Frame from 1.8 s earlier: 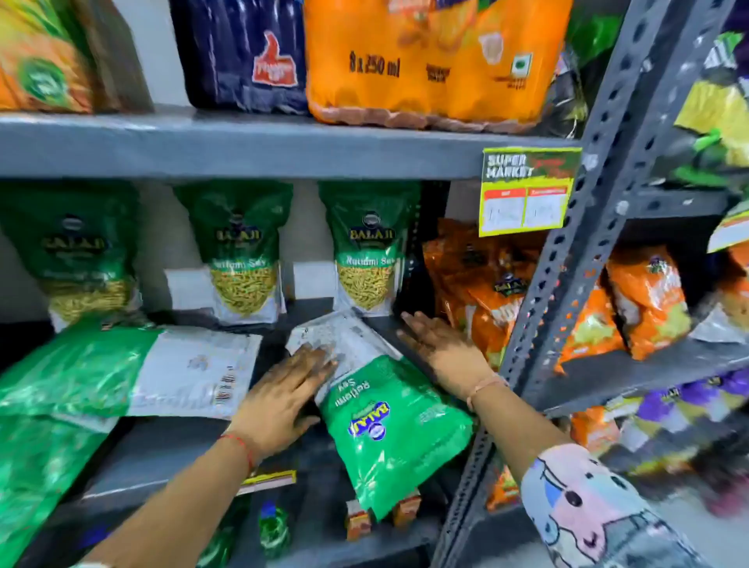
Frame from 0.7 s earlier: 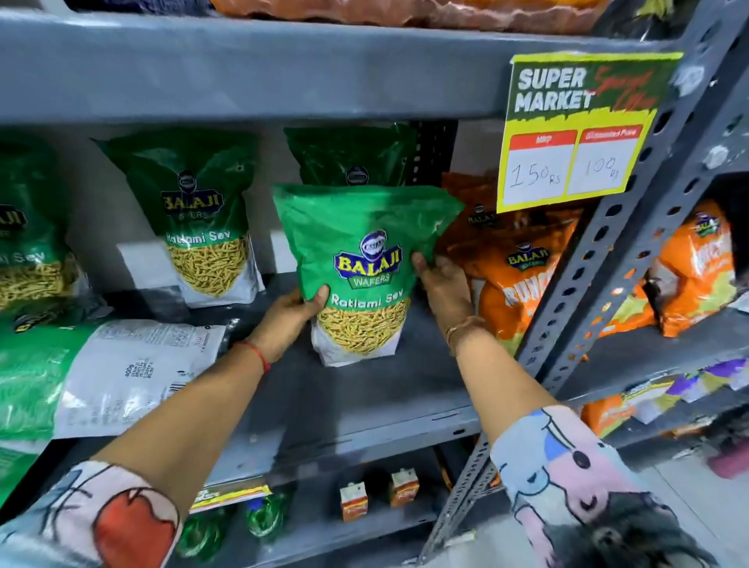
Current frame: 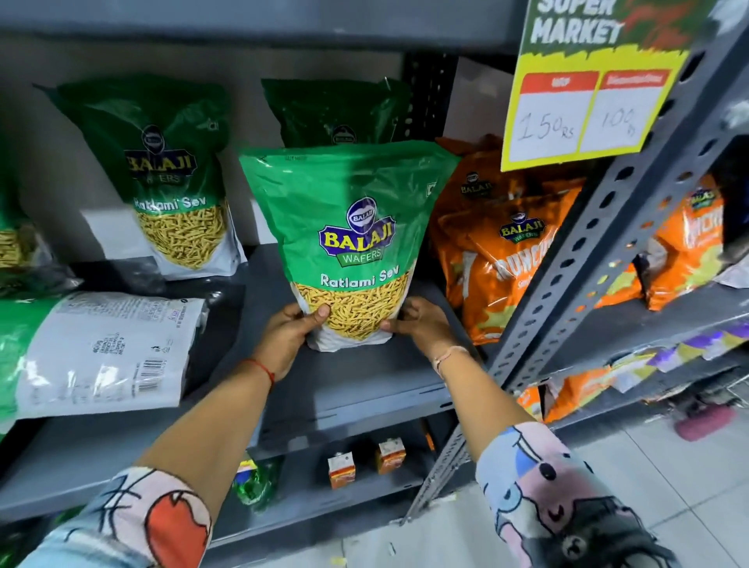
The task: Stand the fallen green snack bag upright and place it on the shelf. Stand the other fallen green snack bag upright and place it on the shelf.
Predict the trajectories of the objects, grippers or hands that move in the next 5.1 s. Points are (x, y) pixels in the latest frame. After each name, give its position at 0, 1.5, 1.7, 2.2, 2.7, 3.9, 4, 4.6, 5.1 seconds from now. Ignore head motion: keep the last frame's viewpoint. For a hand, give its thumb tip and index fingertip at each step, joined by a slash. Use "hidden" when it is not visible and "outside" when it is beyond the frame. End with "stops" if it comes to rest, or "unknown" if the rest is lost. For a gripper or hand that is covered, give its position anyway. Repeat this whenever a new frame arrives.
green Balaji Ratlami Sev snack bag: (352, 244) (399, 281) stops
green Balaji Ratlami Sev snack bag: (70, 354) (30, 352) (66, 345) (123, 285) (147, 247) (168, 288) (162, 296) (157, 314) (142, 325)
left hand: (325, 312)/(332, 304) (102, 379)/(103, 415) (97, 357)/(116, 371) (122, 334)/(128, 307) (136, 345)/(126, 301) (129, 401)/(130, 352) (126, 412)/(124, 362) (99, 439)/(89, 375) outside
right hand: (384, 331)/(389, 309) (116, 320)/(129, 298) (109, 306)/(145, 272) (187, 304)/(183, 297) (153, 352)/(207, 321) (219, 373)/(223, 353) (219, 382)/(220, 359) (236, 397)/(259, 352) (31, 447)/outside

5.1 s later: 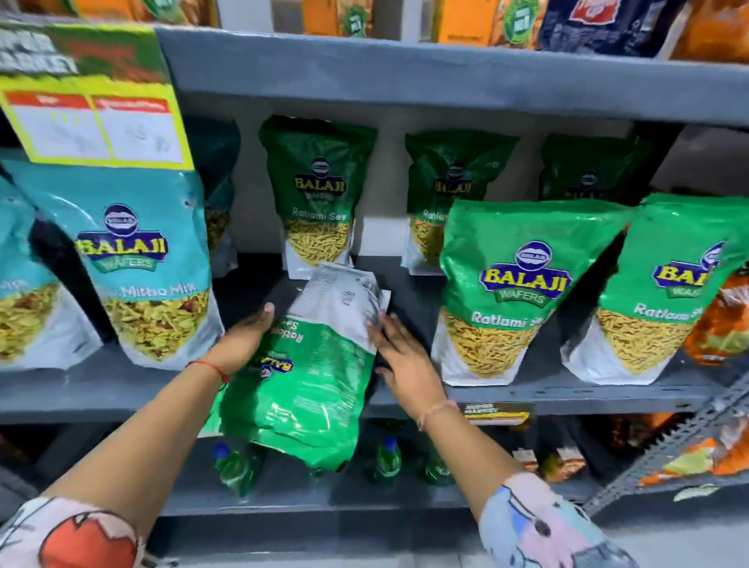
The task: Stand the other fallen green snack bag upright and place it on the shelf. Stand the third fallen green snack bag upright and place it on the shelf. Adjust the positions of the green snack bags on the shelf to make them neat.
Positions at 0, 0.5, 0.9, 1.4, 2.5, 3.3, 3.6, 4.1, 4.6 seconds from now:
green Balaji Ratlami Sev snack bag: (310, 365) (321, 298) (331, 243) (325, 265) (324, 277) (329, 275) (324, 277) (298, 281) (298, 281)
left hand: (278, 311)/(278, 316) (256, 312)/(264, 303) (306, 302)/(307, 273) (299, 341)/(296, 326) (252, 285)/(259, 274) (273, 359)/(279, 343) (288, 373)/(279, 341) (406, 296)/(413, 306) (444, 285)/(428, 276)
right hand: (382, 370)/(369, 322) (366, 313)/(364, 295) (346, 306)/(349, 298) (342, 351)/(345, 331) (390, 275)/(385, 271) (364, 373)/(359, 343) (350, 373)/(356, 348) (472, 333)/(472, 320) (568, 282)/(559, 271)

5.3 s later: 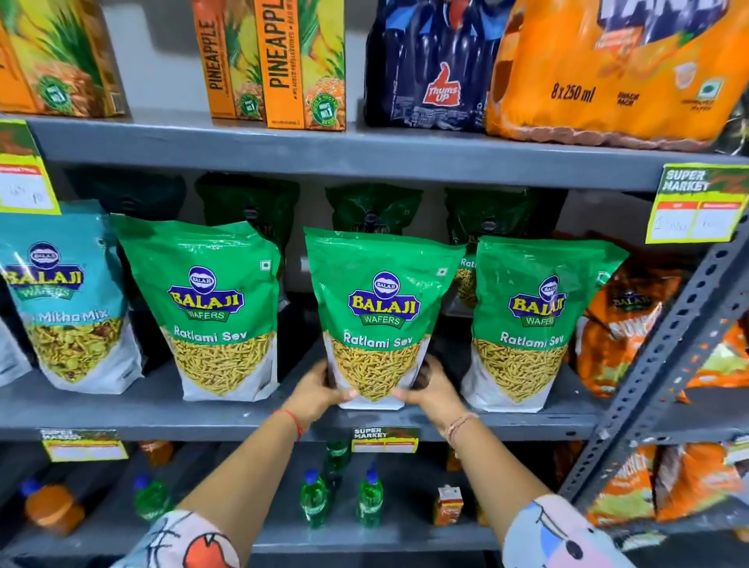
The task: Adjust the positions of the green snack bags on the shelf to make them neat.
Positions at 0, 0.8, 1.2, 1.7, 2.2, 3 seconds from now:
green Balaji Ratlami Sev snack bag: (530, 321) (530, 321) (525, 325) (510, 321) (516, 317) (523, 317)
left hand: (362, 391)/(348, 366) (357, 392)/(333, 381) (496, 405)/(456, 359) (503, 396)/(468, 366) (503, 397)/(475, 369) (490, 394)/(457, 370)
right hand: (387, 396)/(403, 361) (413, 397)/(430, 372) (575, 325)/(586, 316) (590, 287)/(584, 283) (562, 327)/(567, 319) (527, 402)/(565, 376)

